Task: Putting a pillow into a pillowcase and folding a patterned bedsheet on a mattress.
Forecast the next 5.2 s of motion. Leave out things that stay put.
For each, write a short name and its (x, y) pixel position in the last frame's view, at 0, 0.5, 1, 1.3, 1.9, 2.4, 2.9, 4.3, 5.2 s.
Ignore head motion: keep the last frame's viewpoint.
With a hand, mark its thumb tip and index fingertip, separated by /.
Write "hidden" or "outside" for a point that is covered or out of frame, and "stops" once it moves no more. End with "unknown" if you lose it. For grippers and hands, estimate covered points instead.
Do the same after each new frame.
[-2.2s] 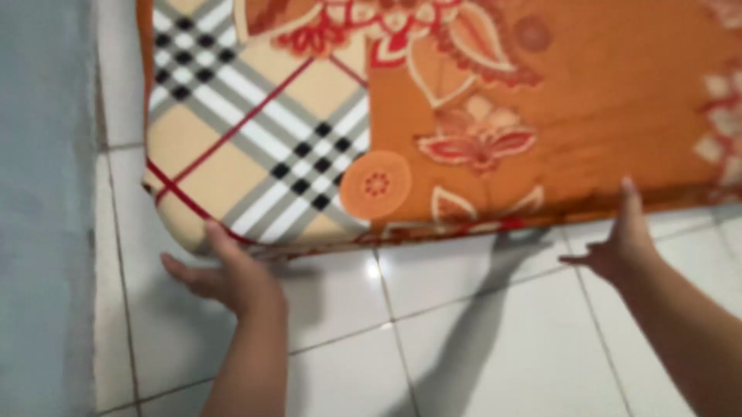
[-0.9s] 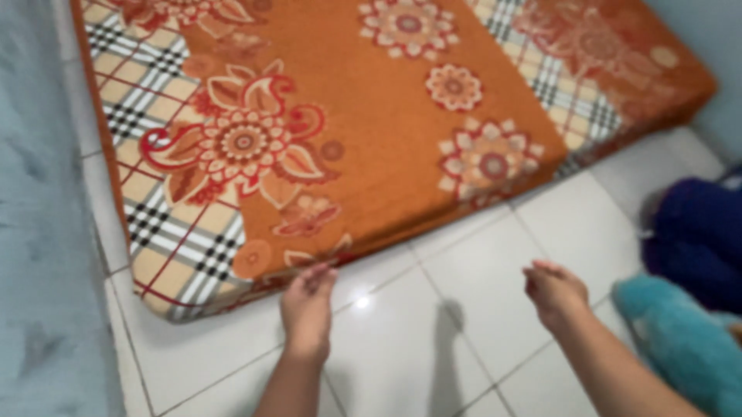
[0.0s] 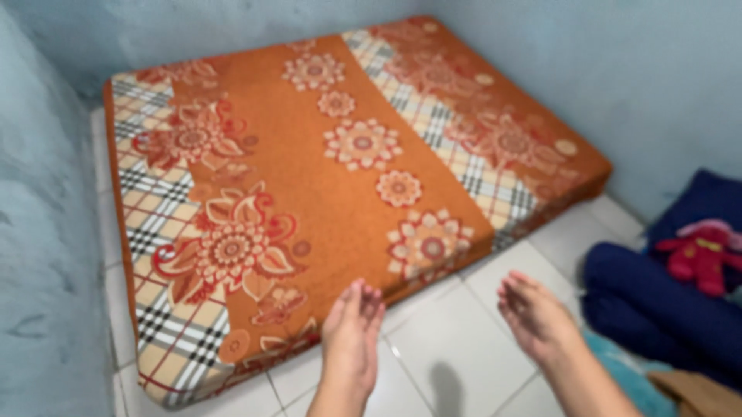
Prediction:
left hand: (353, 291)/(360, 286) (327, 275)/(359, 258) (360, 254)/(399, 239) (446, 258)/(471, 247) (716, 361)/(727, 374) outside outside outside outside
right hand: (512, 282)/(513, 276) (524, 292)/(508, 292) (554, 315)/(534, 308) (617, 357)/(601, 347) outside outside outside outside outside

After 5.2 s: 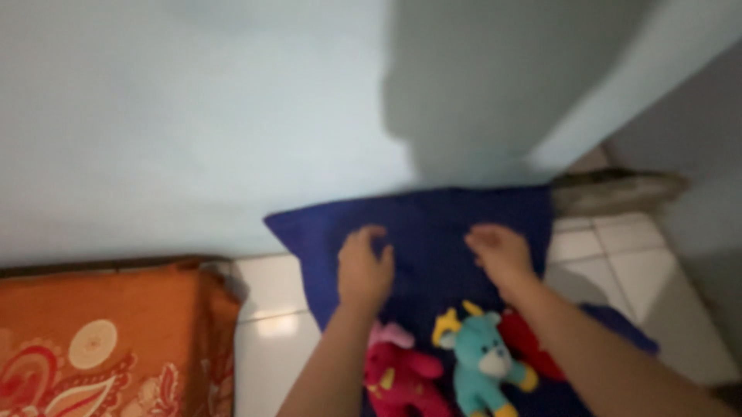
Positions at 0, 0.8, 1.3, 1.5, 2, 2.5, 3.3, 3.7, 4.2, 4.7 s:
navy blue pillowcase: (423, 249) (435, 253) (445, 281) (441, 293) (448, 310) (443, 349) (291, 401) outside outside outside
red striped pillow: hidden hidden hidden hidden hidden hidden (285, 374) outside outside outside
left hand: (388, 248)/(379, 231) (395, 269)/(377, 224) (414, 294)/(420, 266) (413, 308)/(423, 295) (416, 362)/(416, 317) (430, 370)/(455, 286) outside outside outside outside
right hand: (472, 242)/(472, 234) (466, 260)/(467, 214) (481, 326)/(469, 295) (485, 284)/(477, 263) (492, 287)/(510, 268) (475, 333)/(494, 331) (383, 312)/(407, 280) (229, 405)/(254, 350) outside outside

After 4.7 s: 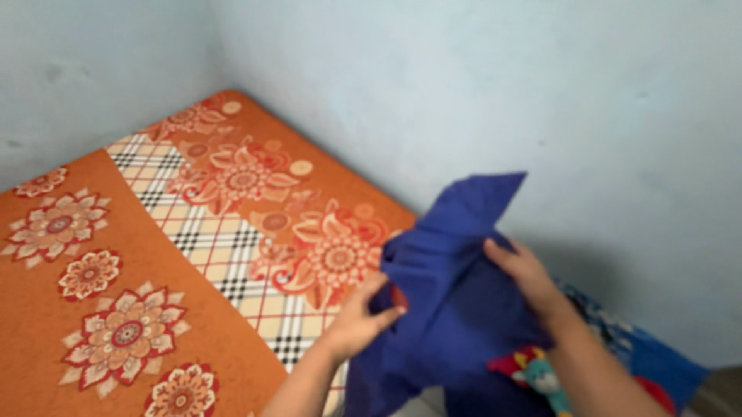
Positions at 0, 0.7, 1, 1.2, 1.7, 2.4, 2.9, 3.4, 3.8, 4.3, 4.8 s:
navy blue pillowcase: (446, 295) (417, 303) (415, 289) (399, 279) (384, 278) (391, 266) (381, 264) (374, 262) (386, 271) (398, 270) (383, 276)
red striped pillow: (398, 299) (381, 319) (374, 328) (377, 311) (375, 293) (358, 238) (342, 224) (329, 222) (350, 242) (375, 253) (355, 271)
left hand: (400, 311)/(387, 277) (381, 298)/(385, 279) (378, 275)/(374, 260) (368, 259)/(356, 243) (362, 240)/(359, 232) (321, 221)/(323, 224) (276, 215)/(296, 215) (278, 220)/(304, 217) (345, 234)/(322, 217) (396, 264)/(368, 201) (365, 248)/(367, 222)
right hand: (487, 242)/(467, 243) (449, 253)/(416, 258) (450, 231)/(445, 231) (446, 228)/(446, 226) (400, 207)/(409, 176) (488, 156)/(488, 156) (481, 186)/(482, 181) (395, 234)/(406, 203) (420, 216)/(399, 221) (439, 220)/(407, 227) (429, 218)/(414, 219)

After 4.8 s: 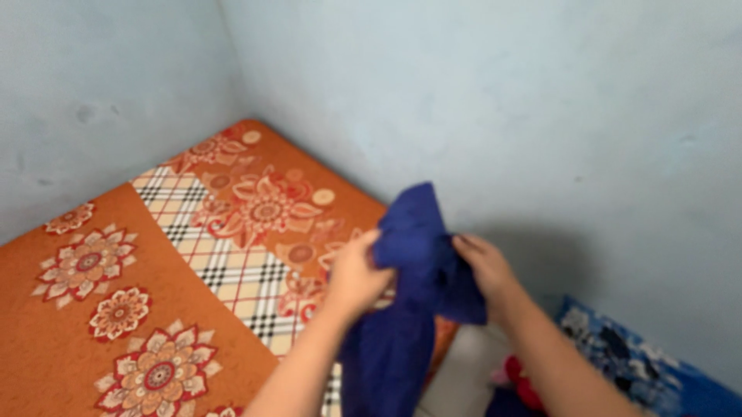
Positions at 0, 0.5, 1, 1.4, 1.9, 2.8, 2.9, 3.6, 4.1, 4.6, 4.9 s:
navy blue pillowcase: (408, 295) (421, 302) (440, 314) (441, 338) (411, 304) (434, 316) (436, 318) (408, 320) (410, 309) (370, 324) (361, 304)
red striped pillow: (380, 290) (383, 271) (387, 282) (384, 299) (358, 290) (355, 293) (354, 287) (323, 282) (302, 276) (274, 283) (247, 277)
left hand: (390, 268)/(392, 241) (365, 265)/(363, 240) (369, 257)/(375, 236) (346, 268)/(361, 243) (313, 311)/(330, 260) (358, 233)/(353, 231) (340, 225)/(342, 221) (266, 219)/(279, 211) (193, 212)/(237, 192) (170, 221)/(221, 195) (98, 225)/(120, 209)
right hand: (453, 238)/(438, 239) (521, 224)/(508, 224) (439, 211)/(467, 195) (438, 238)/(437, 240) (447, 218)/(427, 228) (493, 205)/(481, 214) (485, 220)/(486, 231) (427, 242)/(430, 245) (432, 221)/(436, 230) (381, 283)/(375, 266) (362, 235)/(358, 226)

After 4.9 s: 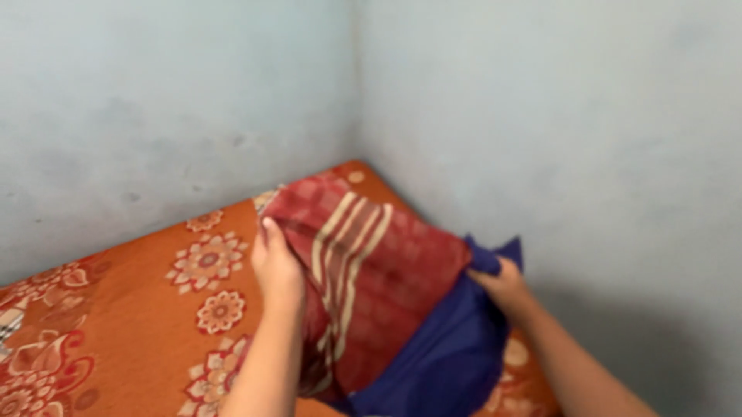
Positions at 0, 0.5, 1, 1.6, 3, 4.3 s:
navy blue pillowcase: (454, 345) (461, 314) (455, 315) (421, 303) (389, 315) (438, 325)
red striped pillow: (359, 290) (345, 289) (332, 326) (290, 330) (268, 337) (293, 344)
left hand: (268, 221)/(281, 211) (377, 228)/(344, 188) (413, 271)/(400, 259) (358, 248)/(353, 241) (308, 254)/(302, 249) (343, 271)/(336, 263)
right hand: (468, 275)/(465, 265) (450, 247)/(452, 243) (441, 266)/(438, 246) (465, 228)/(472, 231) (407, 253)/(406, 244) (434, 230)/(441, 231)

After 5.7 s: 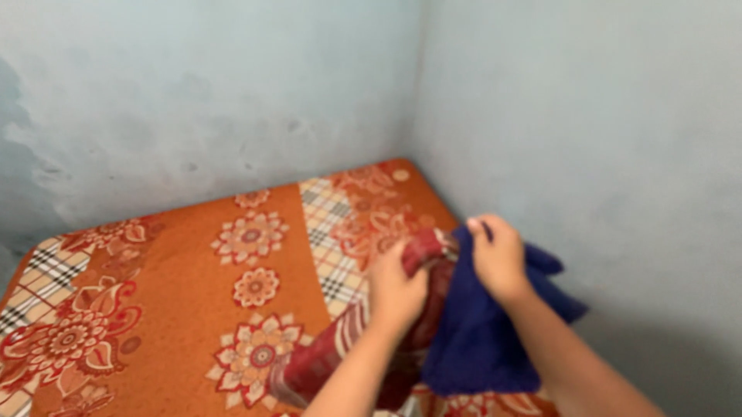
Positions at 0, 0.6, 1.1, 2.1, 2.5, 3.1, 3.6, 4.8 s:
navy blue pillowcase: (487, 322) (512, 326) (484, 340) (467, 359) (453, 345) (458, 346) (450, 375) outside
red striped pillow: (365, 330) (391, 310) (372, 311) (389, 342) (371, 332) (355, 314) stops
left hand: (424, 262)/(424, 245) (328, 249)/(323, 242) (340, 260)/(337, 258) (362, 296)/(349, 302) (369, 311)/(356, 302) (436, 326)/(424, 326) (425, 363)/(429, 344) outside
right hand: (475, 221)/(477, 223) (508, 270)/(513, 248) (492, 294)/(495, 290) (479, 319)/(489, 311) (474, 320)/(482, 318) (498, 318)/(474, 314) (462, 357)/(462, 351) outside

